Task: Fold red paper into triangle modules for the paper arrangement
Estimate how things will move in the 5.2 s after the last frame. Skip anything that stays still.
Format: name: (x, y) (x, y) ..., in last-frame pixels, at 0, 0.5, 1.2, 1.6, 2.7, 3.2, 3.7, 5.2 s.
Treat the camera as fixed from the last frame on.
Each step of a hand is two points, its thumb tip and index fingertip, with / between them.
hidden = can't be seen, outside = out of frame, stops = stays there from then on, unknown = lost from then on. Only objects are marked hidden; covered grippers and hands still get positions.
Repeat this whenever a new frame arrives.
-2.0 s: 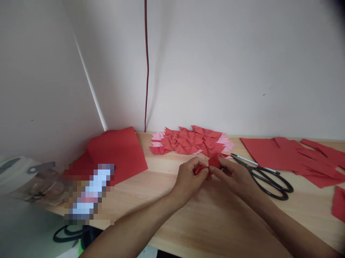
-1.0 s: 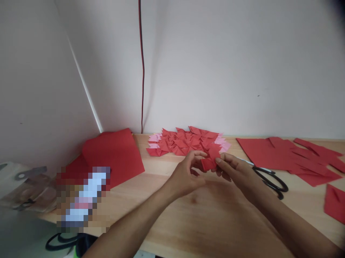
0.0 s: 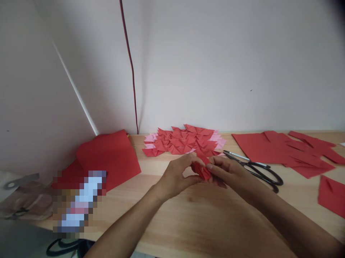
small folded red paper piece: (203, 167) (202, 162) (201, 160) (200, 161) stops
left hand: (208, 179)/(206, 172) (209, 176)/(207, 173) (204, 166)/(200, 167) (201, 166)/(197, 163) (199, 164)/(193, 165) (198, 165)/(192, 166) (197, 162)/(190, 161) (197, 160)/(198, 170)
right hand: (205, 164)/(212, 176) (205, 163)/(213, 174) (206, 163)/(210, 173) (203, 166)/(207, 173) (201, 167)/(200, 173) (197, 172)/(198, 176) (196, 172)/(196, 175) (197, 172)/(198, 179)

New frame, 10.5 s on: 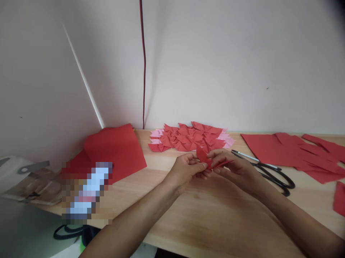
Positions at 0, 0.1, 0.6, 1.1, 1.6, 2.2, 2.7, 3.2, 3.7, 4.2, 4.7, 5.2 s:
small folded red paper piece: (207, 159) (206, 158) (209, 157) (209, 158) (209, 158) (209, 158) (208, 157) (208, 158) (211, 161) (214, 161) (213, 160) (215, 162)
left hand: (213, 165)/(209, 160) (213, 165)/(208, 159) (211, 166)/(210, 159) (215, 167)/(212, 160) (215, 168)/(213, 160) (216, 169)/(211, 161) (213, 169)/(208, 155) (214, 168)/(209, 163) (215, 172)/(214, 176) (219, 173)/(216, 180) (216, 171)/(215, 178) (216, 173)/(215, 181)
right hand: (214, 168)/(212, 167) (213, 167)/(212, 166) (210, 163)/(211, 166) (211, 164)/(212, 169) (211, 165)/(213, 169) (210, 165)/(210, 166) (208, 166)/(207, 166) (210, 166)/(210, 169) (207, 165)/(214, 171) (210, 164)/(217, 174) (210, 163)/(218, 179) (210, 163)/(217, 182)

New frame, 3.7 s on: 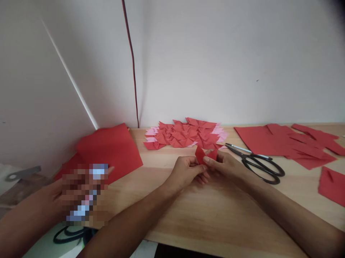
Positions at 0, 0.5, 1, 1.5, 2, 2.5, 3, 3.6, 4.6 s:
small folded red paper piece: (204, 156) (207, 156) (206, 154) (208, 157) (207, 155) (205, 155) (203, 152) (211, 159) (211, 165)
left hand: (209, 166)/(208, 170) (212, 167)/(210, 173) (209, 165)/(209, 172) (209, 167)/(209, 175) (208, 165)/(208, 173) (208, 163)/(207, 171) (203, 159)/(203, 168) (208, 169)/(208, 177) (211, 174)/(208, 181)
right hand: (201, 159)/(208, 165) (203, 159)/(210, 168) (203, 157)/(212, 173) (203, 158)/(211, 176) (205, 156)/(210, 171) (204, 155)/(214, 170) (202, 156)/(209, 168) (203, 160)/(208, 175) (205, 155)/(212, 168)

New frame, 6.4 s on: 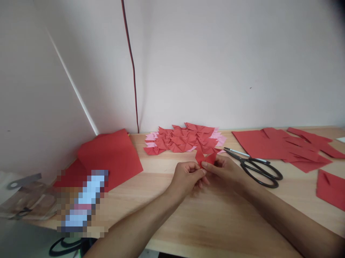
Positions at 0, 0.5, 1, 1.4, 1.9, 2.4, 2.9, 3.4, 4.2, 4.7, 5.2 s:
small folded red paper piece: (204, 158) (203, 156) (204, 157) (205, 158) (202, 157) (210, 163) (208, 161) (211, 163) (206, 158) (202, 157) (200, 156)
left hand: (208, 170)/(203, 177) (204, 167)/(201, 172) (206, 167)/(204, 173) (203, 169)/(201, 173) (202, 167)/(199, 171) (209, 175)/(207, 180) (209, 172)/(207, 179) (209, 174)/(208, 185) (210, 169)/(206, 176) (206, 167)/(203, 172) (203, 165)/(201, 171)
right hand: (201, 163)/(208, 169) (203, 160)/(208, 169) (202, 164)/(208, 175) (203, 164)/(209, 178) (204, 161)/(205, 172) (204, 164)/(208, 181) (203, 163)/(207, 178) (202, 165)/(206, 171) (203, 162)/(206, 170) stops

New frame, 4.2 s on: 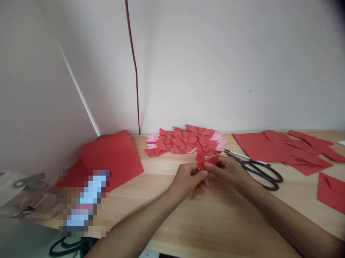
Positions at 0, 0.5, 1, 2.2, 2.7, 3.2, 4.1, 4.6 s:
left hand: (210, 171)/(205, 178) (205, 168)/(203, 174) (203, 166)/(201, 172) (202, 166)/(199, 173) (203, 165)/(199, 172) (202, 165)/(199, 172) (206, 174)/(202, 180) (204, 178)/(203, 184)

